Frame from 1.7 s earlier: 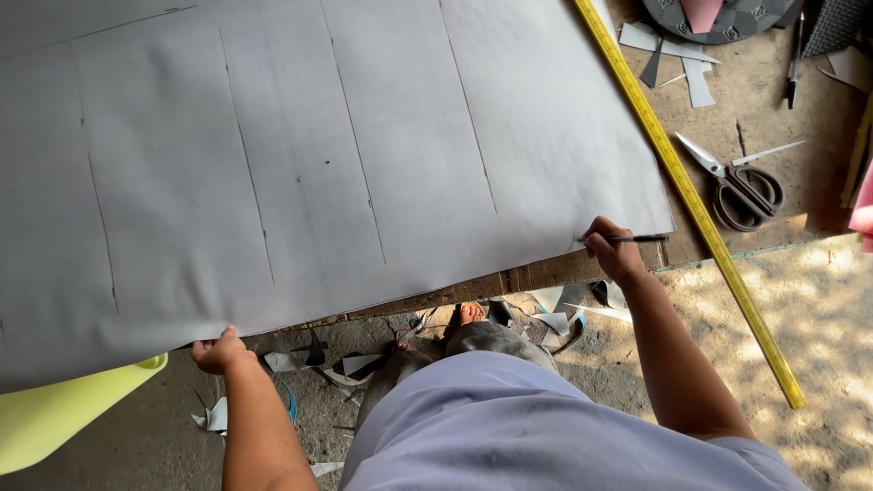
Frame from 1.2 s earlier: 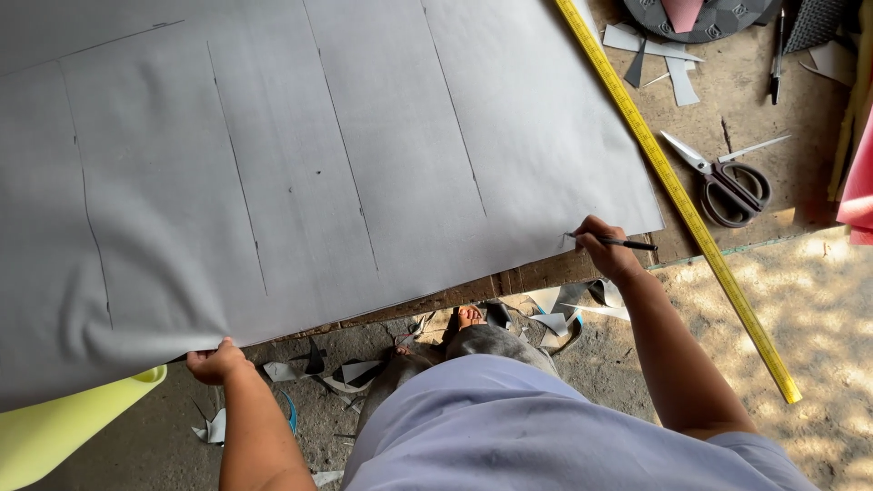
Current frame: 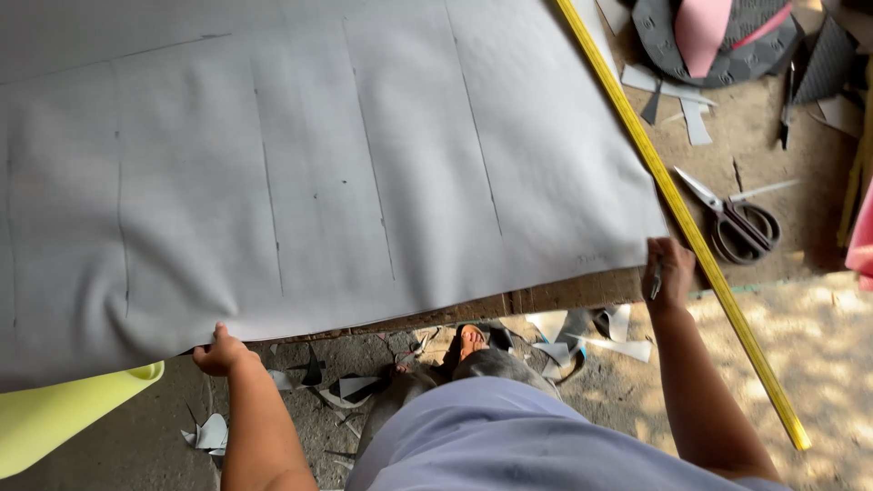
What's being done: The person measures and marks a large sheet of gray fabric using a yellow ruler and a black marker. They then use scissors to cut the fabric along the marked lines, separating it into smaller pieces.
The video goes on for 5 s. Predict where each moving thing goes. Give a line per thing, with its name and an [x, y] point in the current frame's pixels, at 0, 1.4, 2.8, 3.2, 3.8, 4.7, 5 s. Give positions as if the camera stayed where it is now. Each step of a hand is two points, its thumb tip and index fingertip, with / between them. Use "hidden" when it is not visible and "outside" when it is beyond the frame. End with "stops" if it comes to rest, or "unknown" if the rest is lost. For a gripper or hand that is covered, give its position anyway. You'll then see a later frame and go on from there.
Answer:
large gray fabric sheet with rolled end: [327, 170] [307, 204] [327, 207] [349, 188] stops
yellow ruler: [678, 211] [630, 130] [668, 217] [563, 183] [389, 126] [372, 59] [357, 57]
black marker pen: [656, 281] [717, 290] [696, 389] [610, 298] [478, 160] [573, 109] [572, 99]
left hand: [218, 323]/[194, 350] [231, 394]/[206, 410] [234, 420]/[202, 445] [229, 334]/[186, 335] [312, 232]/[281, 219] [305, 142]/[249, 143] [307, 142]/[249, 142]
right hand: [647, 237]/[654, 246] [704, 276]/[726, 260] [673, 360]/[702, 360] unknown

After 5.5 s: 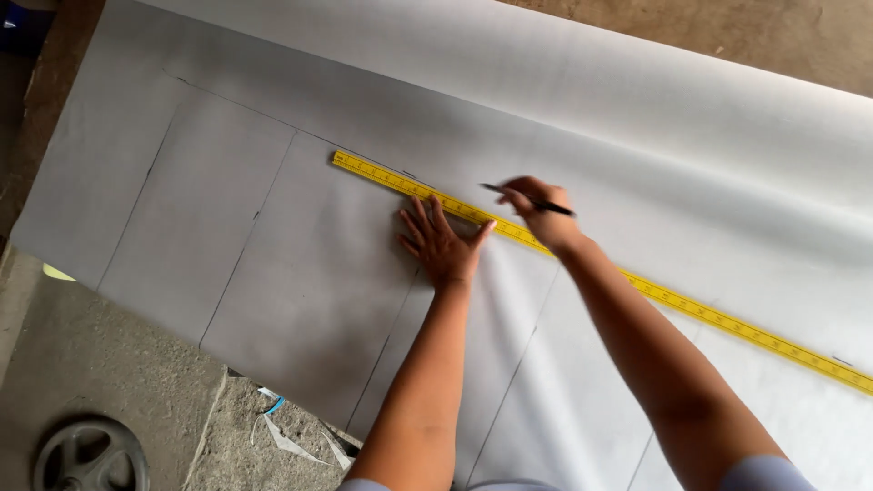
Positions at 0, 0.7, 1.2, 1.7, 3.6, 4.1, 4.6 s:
yellow ruler: [607, 273] [601, 273] [600, 277] [586, 266] hidden hidden hidden
black marker pen: [532, 200] outside [495, 227] [849, 374] outside hidden hidden
dark-handled scissors: outside outside outside outside outside outside [639, 429]
left hand: [493, 227]/[434, 199] [482, 228]/[428, 198] [480, 226]/[429, 199] [476, 221]/[422, 196] outside [340, 472]/[339, 463] [315, 365]/[340, 358]
right hand: [506, 194]/[505, 186] [847, 359]/[835, 357] [514, 236]/[519, 242] [841, 362]/[842, 357] unknown

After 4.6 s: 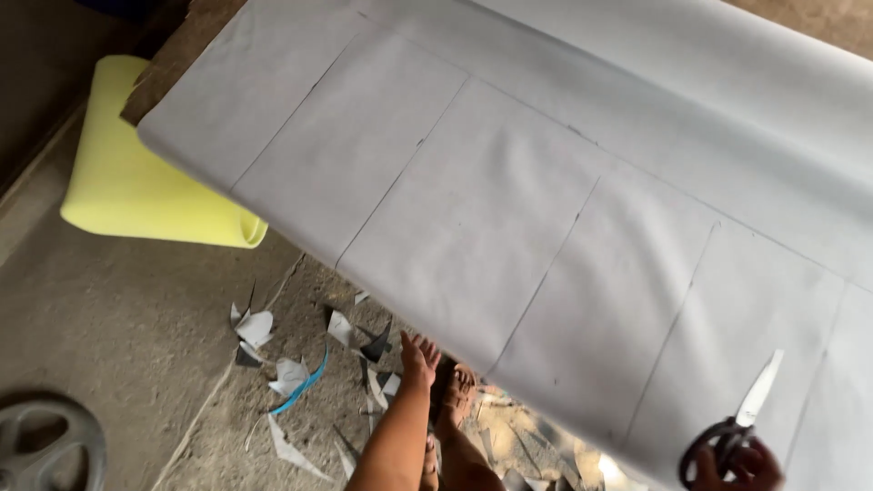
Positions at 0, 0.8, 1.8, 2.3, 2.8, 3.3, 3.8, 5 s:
large gray fabric sheet with rolled end: [573, 191] [499, 244] [482, 319] [473, 303] [471, 286] [484, 273] [508, 228] [535, 187]
dark-handled scissors: [738, 430] [703, 403] outside outside [466, 450] [493, 403] [519, 356] [557, 273]
left hand: [402, 332]/[421, 333] [412, 399]/[416, 395] [431, 467]/[422, 458] [432, 472]/[422, 463] [422, 482]/[416, 470] [416, 486]/[415, 463] [386, 467]/[390, 447] [332, 446]/[328, 430]
right hand: [702, 443]/[741, 436] [679, 422]/[724, 412] outside outside [449, 446]/[444, 461] [458, 382]/[461, 396] [487, 331]/[488, 353] [549, 231]/[548, 265]

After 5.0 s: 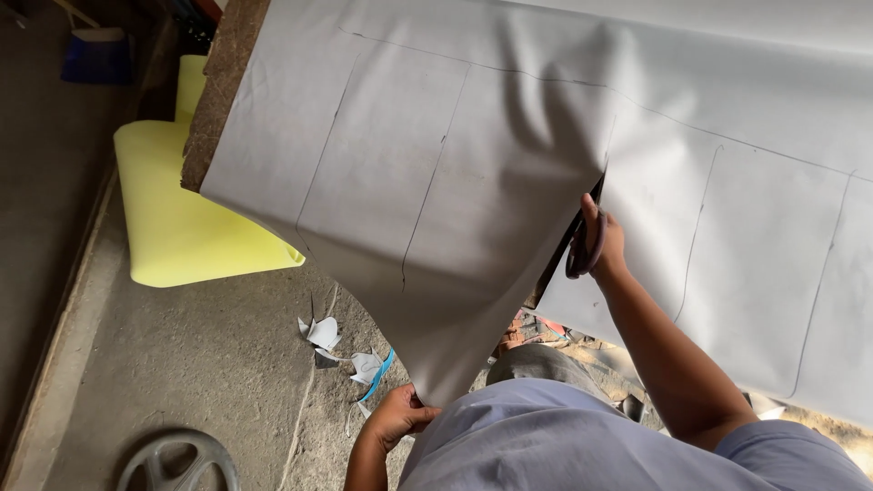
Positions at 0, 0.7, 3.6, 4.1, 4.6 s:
large gray fabric sheet with rolled end: [559, 157] [563, 146] hidden hidden [536, 115]
dark-handled scissors: [591, 225] [610, 165] [607, 95] [575, 88] [542, 71]
right hand: [584, 195]/[588, 224] [603, 133]/[599, 162] [592, 104]/[603, 111] [553, 93]/[565, 102] [524, 77]/[536, 88]

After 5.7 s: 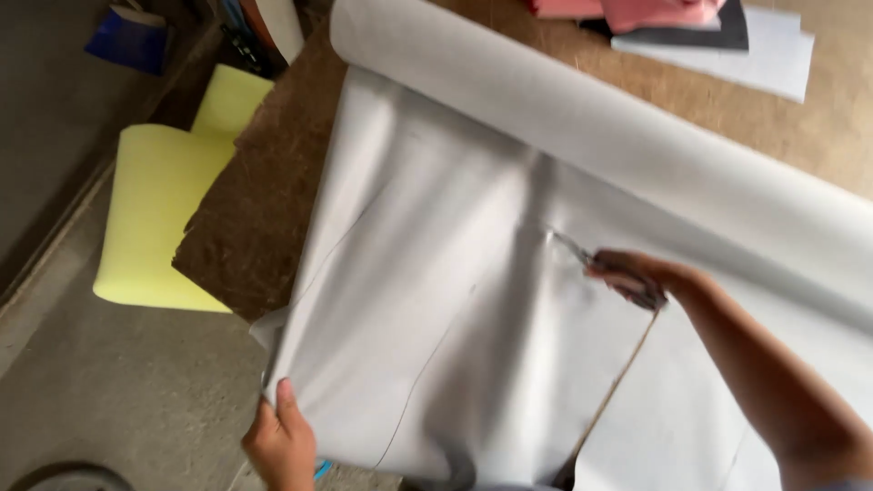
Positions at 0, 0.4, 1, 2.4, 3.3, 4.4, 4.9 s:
large gray fabric sheet with rolled end: [546, 259] [553, 244] [566, 245] [572, 269] [556, 245] [497, 224] [499, 179]
dark-handled scissors: [608, 270] [640, 164] [659, 117] [602, 304] [542, 269] [413, 195] [343, 149]
left hand: [287, 389]/[283, 401] [292, 389]/[288, 416] [268, 406]/[224, 415] [521, 333]/[532, 320] [520, 340]/[535, 326] [521, 359]/[533, 344] [523, 373]/[539, 358]
right hand: [590, 277]/[607, 281] [609, 182]/[643, 142] [627, 147]/[654, 99] [579, 307]/[595, 313] [524, 278]/[531, 274] [388, 198]/[413, 204] [311, 151]/[342, 158]

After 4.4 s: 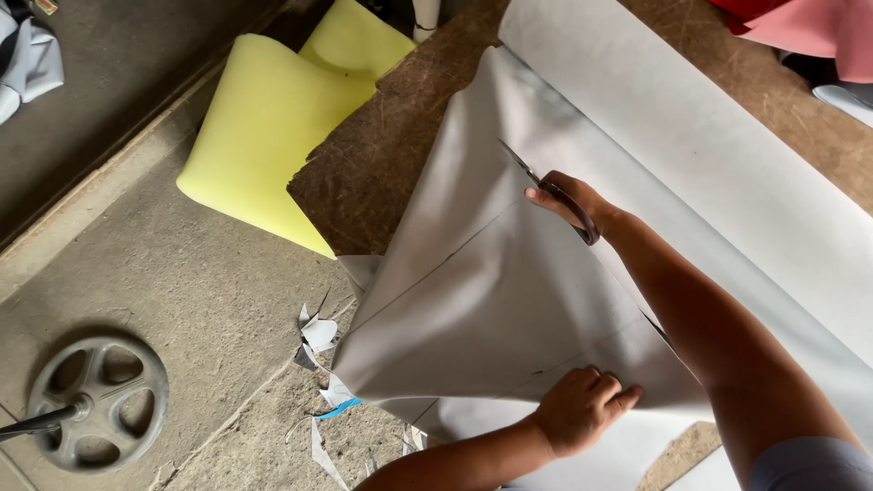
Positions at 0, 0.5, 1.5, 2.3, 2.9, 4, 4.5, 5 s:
large gray fabric sheet with rolled end: [614, 245] [615, 189] [732, 197] outside stops
dark-handled scissors: [552, 194] [495, 123] outside [725, 485] [748, 488] outside outside outside
rectangular gray fabric piece: hidden hidden [521, 286] [620, 324] [623, 324] [620, 390] [606, 400] [610, 397]
left hand: [619, 400]/[639, 390] [611, 413]/[637, 405] [588, 315]/[599, 297] [501, 221]/[494, 194] [431, 299]/[402, 274] [489, 437]/[471, 421] [483, 441]/[466, 436] [480, 442]/[466, 433]
right hand: [527, 190]/[545, 201] [465, 117]/[487, 131] [831, 221]/outside [698, 465]/[737, 485] outside/[770, 484] outside outside [463, 479]/[450, 490]

